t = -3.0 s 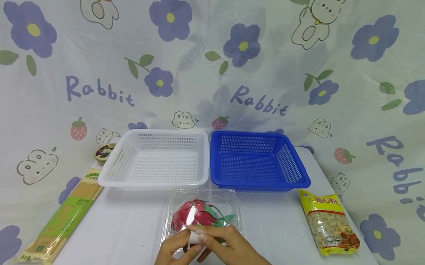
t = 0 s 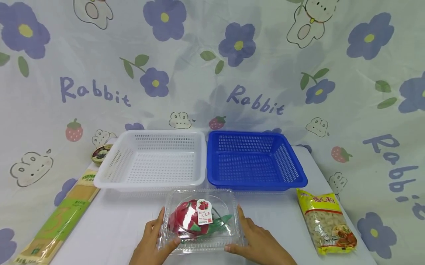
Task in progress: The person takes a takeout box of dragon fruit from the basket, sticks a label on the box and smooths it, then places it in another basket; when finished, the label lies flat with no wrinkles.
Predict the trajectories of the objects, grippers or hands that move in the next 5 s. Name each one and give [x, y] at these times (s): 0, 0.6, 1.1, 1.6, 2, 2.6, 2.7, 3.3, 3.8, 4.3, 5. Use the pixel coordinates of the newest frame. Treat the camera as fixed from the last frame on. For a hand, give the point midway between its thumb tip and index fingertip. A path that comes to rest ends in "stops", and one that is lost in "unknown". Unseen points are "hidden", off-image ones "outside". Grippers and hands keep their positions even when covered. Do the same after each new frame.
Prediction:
clear takeout box of dragon fruit: [201, 220] [201, 219] [201, 219] [200, 224] [199, 225] [200, 220] [200, 218] [206, 206] [212, 194] [215, 188] [218, 184]
white fruit label sticker: [205, 212] [205, 211] [205, 213] [204, 217] [202, 217] [201, 211] [202, 209] [208, 197] [214, 185] [218, 180] [219, 176]
left hand: [167, 224] [172, 228] [172, 228] [170, 233] [167, 236] [169, 230] [169, 228] [174, 215] [179, 201] [184, 194] [185, 190]
right hand: [229, 228] [227, 229] [228, 231] [229, 231] [229, 233] [231, 227] [232, 225] [236, 214] [241, 202] unknown

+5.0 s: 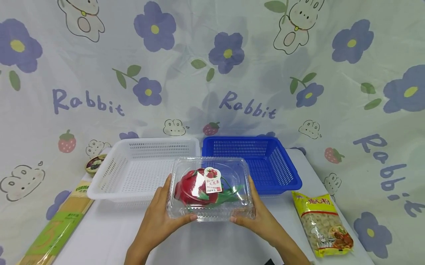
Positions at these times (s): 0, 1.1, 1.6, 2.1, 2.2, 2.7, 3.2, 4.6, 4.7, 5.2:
clear takeout box of dragon fruit: [211, 188] [214, 180] [216, 176] [218, 172] [219, 172] [224, 166] [227, 162] [234, 156] stops
white fruit label sticker: [212, 180] [216, 172] [218, 168] [221, 163] [222, 163] [227, 159] [229, 154] [238, 148] stops
left hand: [178, 196] [183, 186] [186, 182] [189, 178] [190, 177] [195, 172] [199, 169] [208, 180] stops
right hand: [238, 196] [240, 184] [244, 174] [246, 170] [247, 169] [252, 164] [255, 160] [261, 154] stops

